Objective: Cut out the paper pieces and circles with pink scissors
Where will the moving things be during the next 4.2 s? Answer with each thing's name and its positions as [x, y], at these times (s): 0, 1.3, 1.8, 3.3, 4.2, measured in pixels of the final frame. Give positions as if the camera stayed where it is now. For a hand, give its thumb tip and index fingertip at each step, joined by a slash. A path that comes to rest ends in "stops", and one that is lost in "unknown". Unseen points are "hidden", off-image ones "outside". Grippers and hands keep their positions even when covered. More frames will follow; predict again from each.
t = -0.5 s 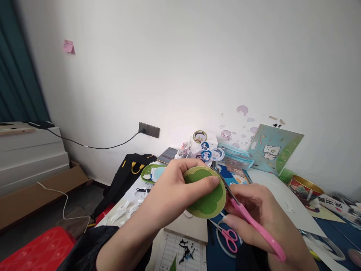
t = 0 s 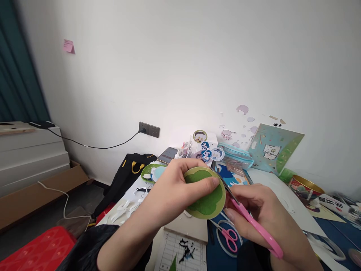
large pink scissors: [241, 209] [237, 204] [246, 211] [244, 197] [244, 206]
right hand: [225, 214]/[238, 223] [216, 219]/[230, 213] [227, 235]/[236, 225] [217, 202]/[227, 201] [226, 231]/[234, 217]

